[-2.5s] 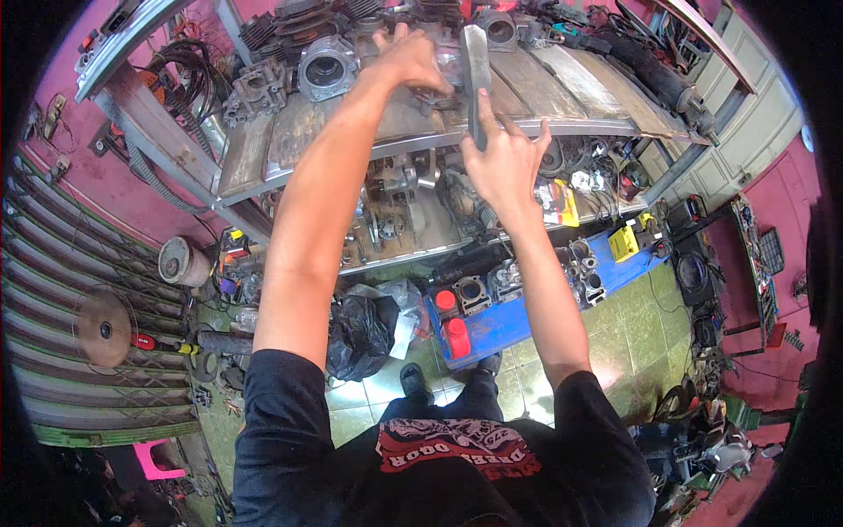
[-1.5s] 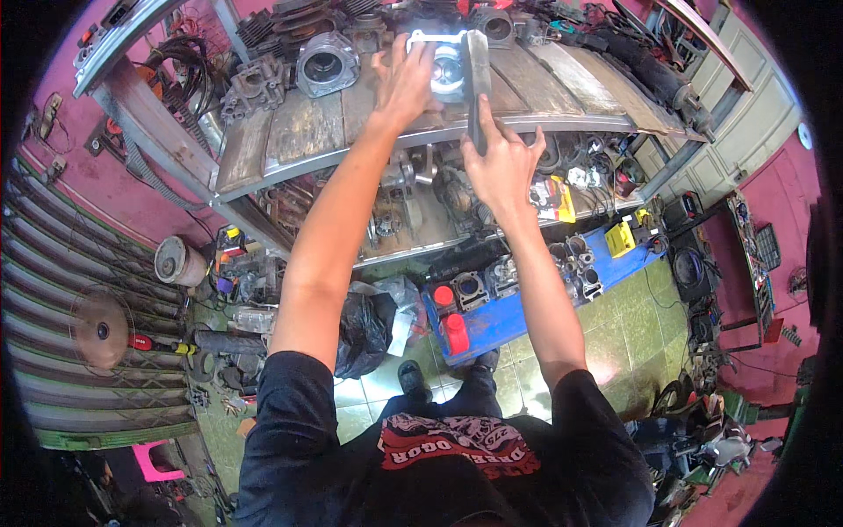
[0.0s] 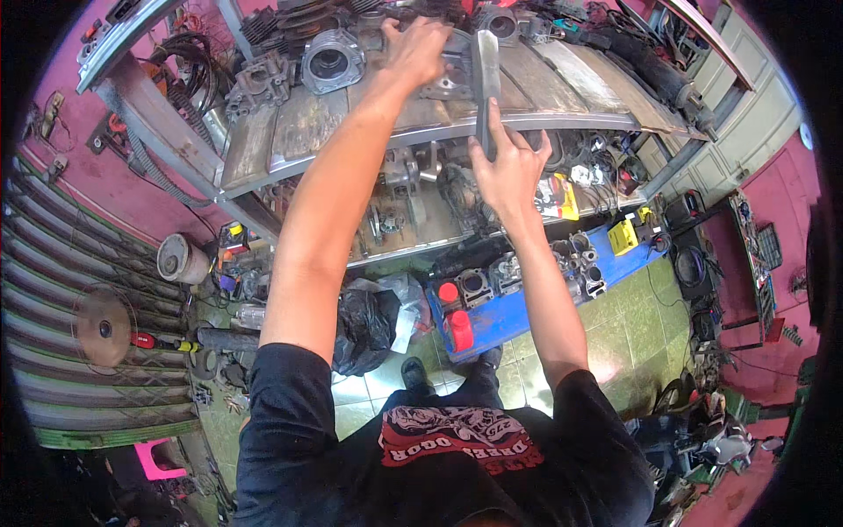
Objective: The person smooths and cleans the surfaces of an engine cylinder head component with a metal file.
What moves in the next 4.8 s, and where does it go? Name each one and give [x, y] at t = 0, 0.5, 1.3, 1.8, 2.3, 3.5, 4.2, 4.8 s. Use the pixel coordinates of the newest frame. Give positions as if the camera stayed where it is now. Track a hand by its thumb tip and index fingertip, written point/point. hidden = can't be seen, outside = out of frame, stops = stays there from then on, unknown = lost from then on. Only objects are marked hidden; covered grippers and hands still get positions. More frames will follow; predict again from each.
long flat metal file: [487, 92] [487, 81] [454, 79] [445, 86] [435, 100] [441, 104] [464, 84] [492, 125]
left hand: [444, 67]/[447, 40] [445, 82]/[446, 52] [448, 101]/[409, 55] [438, 97]/[419, 64] [428, 101]/[412, 69] [432, 107]/[414, 75] [443, 110]/[416, 74] [449, 110]/[413, 67]
right hand: [474, 141]/[492, 96] [473, 134]/[493, 86] [452, 136]/[463, 86] [451, 148]/[453, 94] [443, 162]/[443, 106] [440, 163]/[448, 115] [451, 145]/[465, 95] [479, 176]/[498, 127]

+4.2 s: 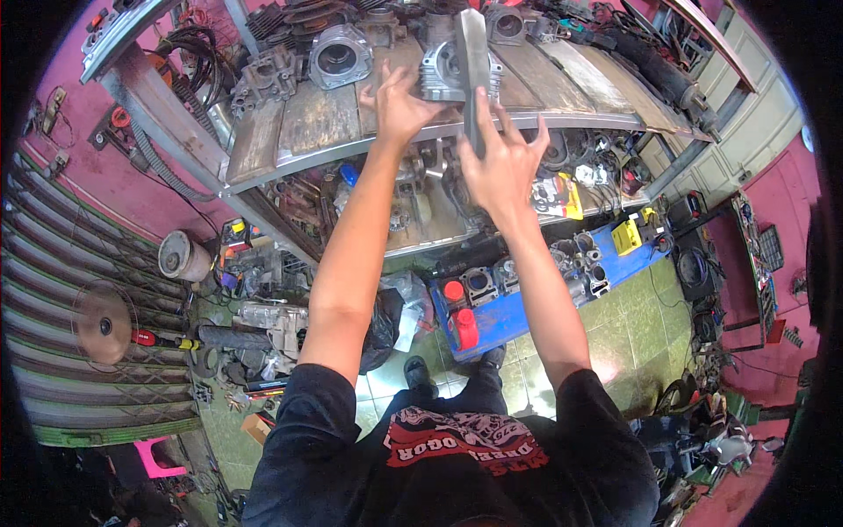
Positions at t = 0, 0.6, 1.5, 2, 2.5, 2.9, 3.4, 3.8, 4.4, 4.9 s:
long flat metal file: [474, 80] [503, 122] [479, 118] [501, 110] [513, 68] [503, 64] stops
finned cylinder head with round opening: [458, 71] [455, 68] [456, 71] [460, 69] [458, 72] [454, 77] [449, 83] [450, 84] [442, 83] [440, 82]
left hand: [450, 107]/[423, 70] [456, 106]/[420, 63] [449, 108]/[416, 68] [455, 107]/[420, 63] [452, 108]/[418, 67] [440, 110]/[412, 69] [437, 115]/[408, 76] [434, 117]/[407, 75] [431, 129]/[401, 70] [425, 108]/[411, 61]
right hand: [460, 141]/[475, 91] [488, 172]/[508, 124] [466, 173]/[481, 120] [487, 169]/[506, 119] [506, 98]/[512, 71] [494, 88]/[502, 70] [494, 86]/[502, 59] [477, 115]/[477, 51] [467, 112]/[468, 54] [464, 109]/[458, 55]

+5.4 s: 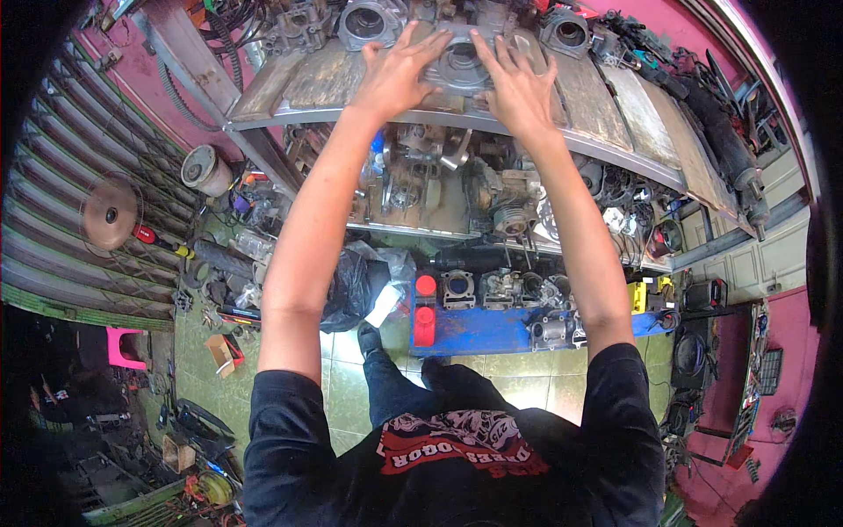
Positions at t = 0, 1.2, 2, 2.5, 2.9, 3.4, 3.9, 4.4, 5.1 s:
finned cylinder head with round opening: [461, 61] [452, 42] [445, 34] [446, 30] [447, 26] [440, 24] [449, 19] stops
left hand: [432, 88]/[451, 33] [438, 63]/[441, 18] [415, 52]/[437, 11] [421, 50]/[440, 6] [417, 43]/[436, 3] [418, 40]/[435, 2] [439, 85]/[446, 69] [496, 273]/[499, 267] [536, 361]/[531, 338]
right hand: [487, 86]/[471, 33] [477, 72]/[461, 18] [477, 60]/[459, 10] [477, 51]/[466, 7] [472, 49]/[458, 2] [467, 41]/[456, 0] [457, 86]/[458, 71] [503, 279]/[506, 268] [542, 359]/[563, 327]

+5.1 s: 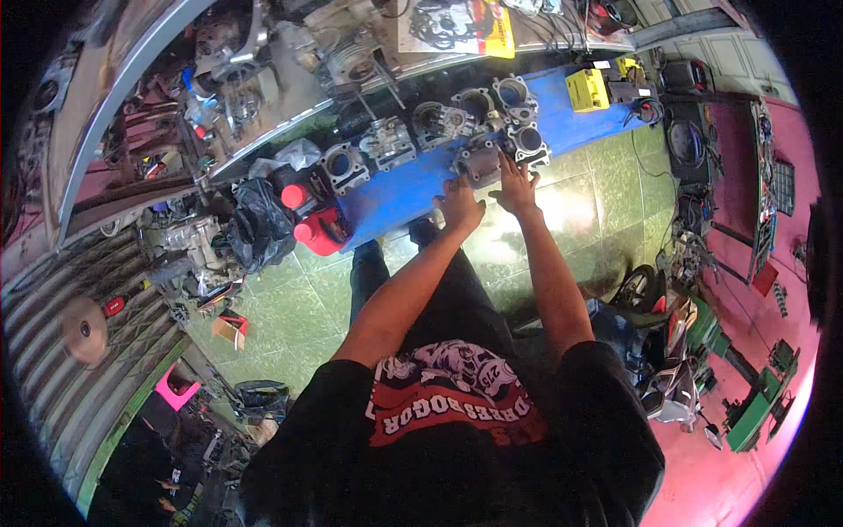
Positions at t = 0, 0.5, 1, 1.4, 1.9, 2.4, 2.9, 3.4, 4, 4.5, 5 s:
cylinder head with four-bolt ribbed cover: [479, 162] [481, 164] [472, 177] [457, 195] [432, 195] [280, 118] [65, 80] hidden hidden hidden hidden
left hand: [482, 203]/[465, 177] [485, 197]/[465, 176] [474, 203]/[457, 184] [457, 224]/[440, 202] [429, 227]/[412, 196] [306, 179]/[250, 135] [90, 132]/[47, 138] [110, 62]/[73, 61] unknown
right hand: [490, 195]/[502, 150] [497, 191]/[499, 153] [484, 199]/[492, 169] [467, 221]/[478, 190] [449, 227]/[465, 194] [345, 166]/[358, 99] unknown

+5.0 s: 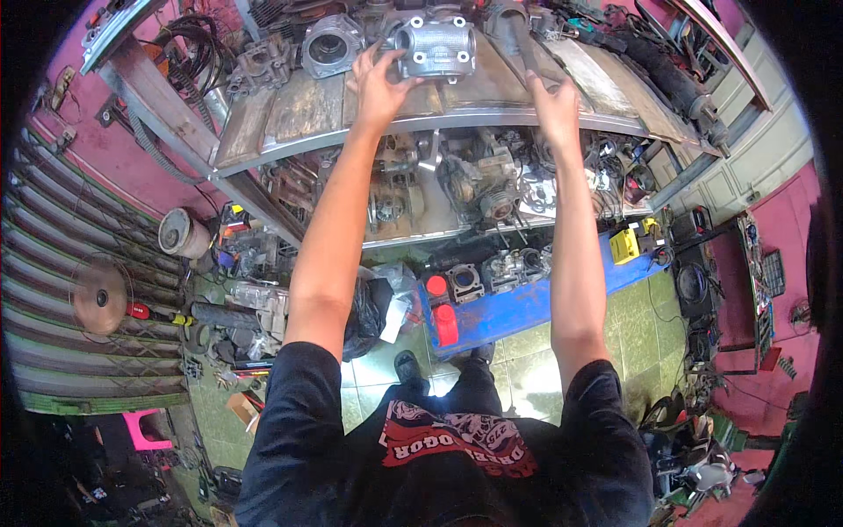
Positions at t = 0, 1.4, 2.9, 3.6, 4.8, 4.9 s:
long flat metal file: [528, 58] [411, 72] [381, 60] [412, 60] [470, 68] [462, 102]
right hand: [524, 75]/[542, 80] [438, 130]/[446, 75] [423, 114]/[419, 60] [437, 123]/[446, 71] [463, 129]/[492, 87] [459, 149]/[489, 109]

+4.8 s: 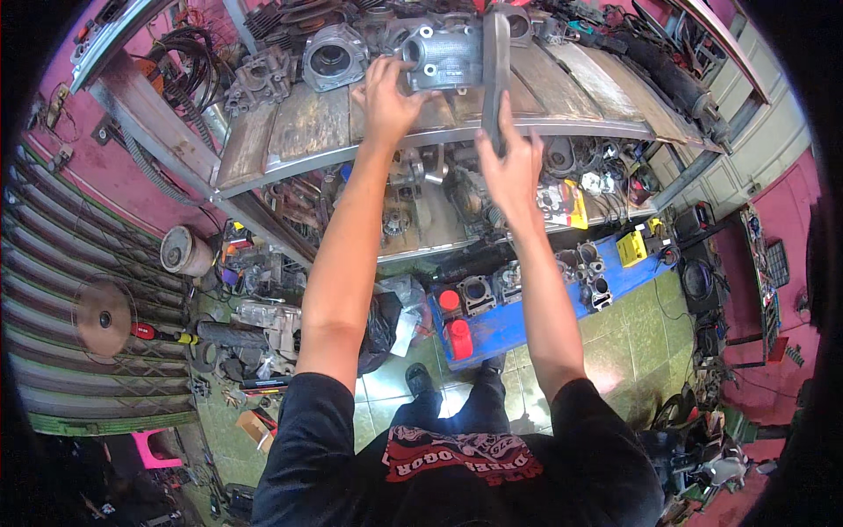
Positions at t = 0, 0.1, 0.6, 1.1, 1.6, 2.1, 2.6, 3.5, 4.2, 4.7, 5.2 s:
long flat metal file: [495, 82] [489, 118] [505, 82] [496, 91] [498, 109] [499, 125] [491, 128] [493, 117] [450, 93] [445, 89] [456, 111]
left hand: [439, 94]/[415, 67] [436, 94]/[409, 66] [438, 95]/[410, 66] [445, 96]/[411, 64] [455, 88]/[414, 68] [452, 91]/[402, 57] [445, 97]/[404, 66] [444, 94]/[405, 41] [446, 102]/[412, 55] stops
right hand: [478, 142]/[507, 98] [475, 163]/[504, 121] [485, 140]/[516, 101] [485, 147]/[507, 101] [485, 168]/[508, 120] [483, 189]/[509, 139] [481, 190]/[504, 141] [483, 176]/[502, 130] [446, 156]/[460, 105] [441, 153]/[454, 103] [458, 175]/[467, 127]

